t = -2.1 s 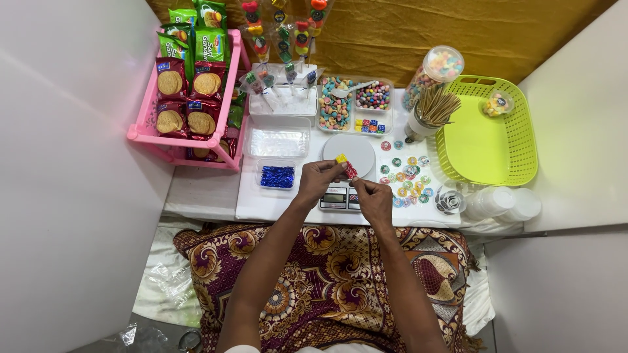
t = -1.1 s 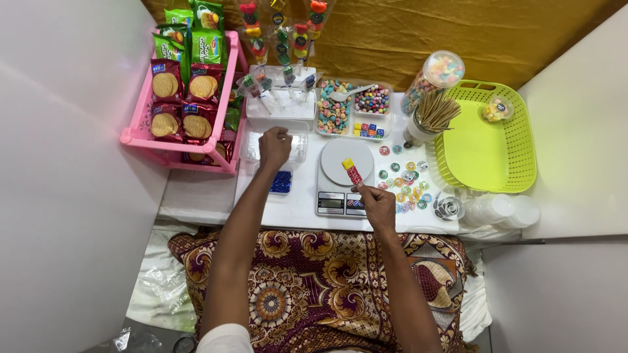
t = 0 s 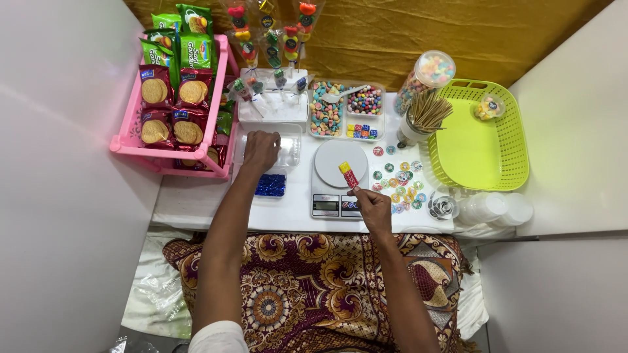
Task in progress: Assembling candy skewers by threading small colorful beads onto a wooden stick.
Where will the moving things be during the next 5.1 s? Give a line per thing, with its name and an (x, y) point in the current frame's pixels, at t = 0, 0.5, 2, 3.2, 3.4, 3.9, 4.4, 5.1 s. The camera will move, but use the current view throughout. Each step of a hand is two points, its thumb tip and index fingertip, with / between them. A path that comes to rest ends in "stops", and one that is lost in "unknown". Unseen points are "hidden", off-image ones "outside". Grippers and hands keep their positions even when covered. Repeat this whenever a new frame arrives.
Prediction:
skewer with red and yellow cube beads: (350, 178) (347, 179) (351, 183) (341, 188) (340, 189) (337, 192) (335, 200) (339, 206)
small clear plastic bag: hidden (276, 152) (321, 169) (322, 174) (323, 176) (326, 183) (330, 196) (335, 203)
left hand: (275, 147)/(275, 147) (281, 153)/(283, 153) (313, 175)/(313, 166) (311, 178)/(310, 172) (314, 180)/(311, 174) (317, 183)/(315, 175) (326, 196)/(324, 189) (333, 204)/(332, 197)
right hand: (356, 189)/(348, 196) (352, 187)/(352, 210) (356, 191)/(357, 215) (353, 196)/(350, 195) (354, 197)/(350, 196) (350, 199)/(347, 200) (345, 205)/(346, 201) (345, 209)/(343, 210)

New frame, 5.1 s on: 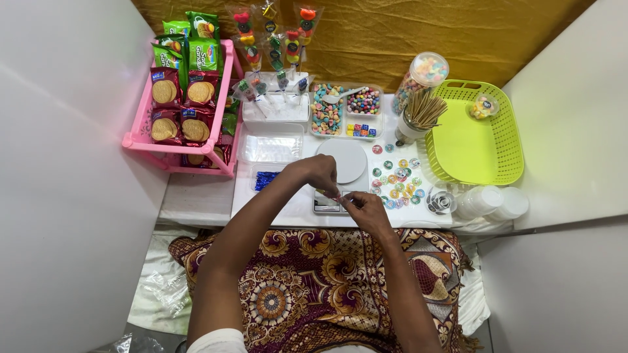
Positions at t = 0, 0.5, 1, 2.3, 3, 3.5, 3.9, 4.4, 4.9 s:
skewer with red and yellow cube beads: (339, 199) (336, 188) (340, 181) (345, 182) (347, 185) (340, 180) (337, 177) (337, 171) (335, 168)
small clear plastic bag: (336, 196) (332, 184) (335, 176) (339, 171) (342, 174) (337, 176) (337, 174) stops
left hand: (334, 196)/(333, 190) (315, 156)/(303, 144) (311, 185)/(316, 178) (339, 177)/(336, 175) (343, 181)/(338, 181) (337, 175)/(331, 177) (338, 179)/(333, 179) stops
right hand: (345, 202)/(344, 203) (349, 196)/(345, 201) (350, 193)/(348, 201) (350, 193)/(350, 203) (351, 196)/(351, 206) (361, 208)/(353, 212) (359, 205)/(352, 207) (355, 201)/(350, 202) (360, 202)/(356, 203)

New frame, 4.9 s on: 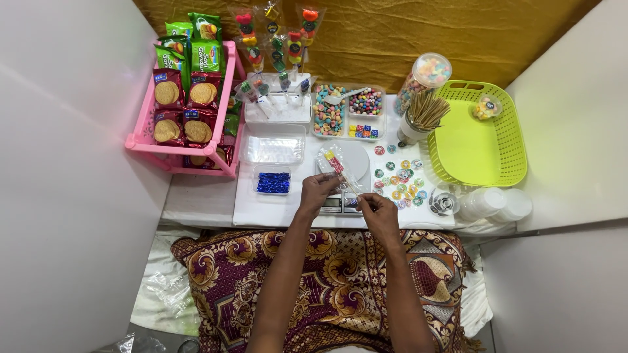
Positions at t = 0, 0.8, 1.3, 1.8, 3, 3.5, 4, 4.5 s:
skewer with red and yellow cube beads: (337, 166) (335, 164) (332, 165) (331, 165) (320, 160) (322, 161) stops
small clear plastic bag: (339, 169) (338, 167) (336, 167) (335, 167) (325, 163) stops
right hand: (361, 200)/(357, 201) (358, 199)/(354, 200) (357, 199)/(354, 198) (357, 199)/(353, 199) (380, 189)/(375, 188) (369, 174)/(367, 172) (338, 173)/(340, 169) (338, 175)/(338, 175)

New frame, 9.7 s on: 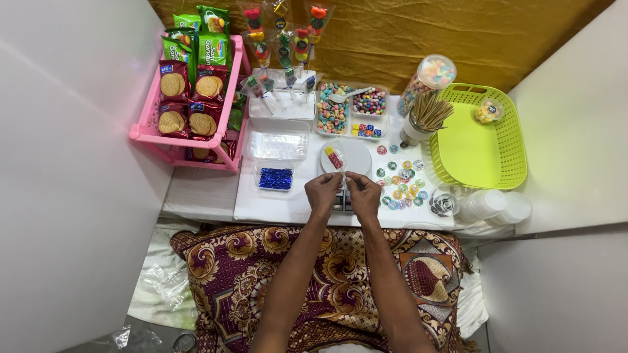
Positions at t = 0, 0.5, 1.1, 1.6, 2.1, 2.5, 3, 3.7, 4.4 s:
left hand: (340, 176)/(337, 176) (343, 173)/(342, 172) (349, 176)/(347, 171) (349, 173)/(345, 171) (346, 171)/(349, 168) (344, 170)/(344, 167) (344, 170)/(343, 168) (347, 171)/(351, 167) (354, 169)/(345, 177)

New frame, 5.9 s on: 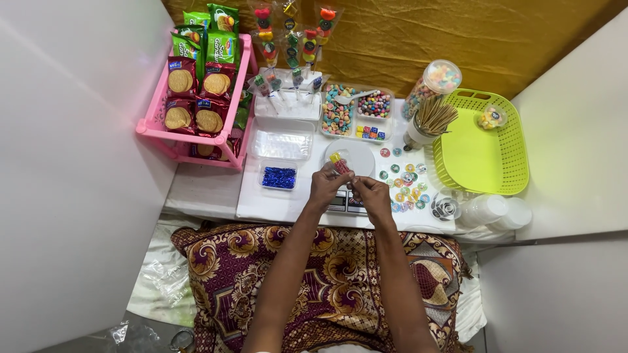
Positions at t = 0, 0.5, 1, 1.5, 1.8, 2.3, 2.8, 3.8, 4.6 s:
skewer with red and yellow cube beads: (341, 168) (346, 164) (348, 165) (348, 170) (348, 171) (352, 169) stops
small clear plastic bag: (341, 165) (346, 162) (348, 163) (348, 167) (348, 168) (352, 166) stops
left hand: (355, 176)/(347, 167) (350, 170)/(348, 170) (347, 173)/(345, 175) (347, 177)/(348, 177) (345, 180)/(345, 177) (280, 162)/(282, 161) (271, 161)/(272, 160) (273, 151)/(276, 153) (274, 160)/(269, 148)

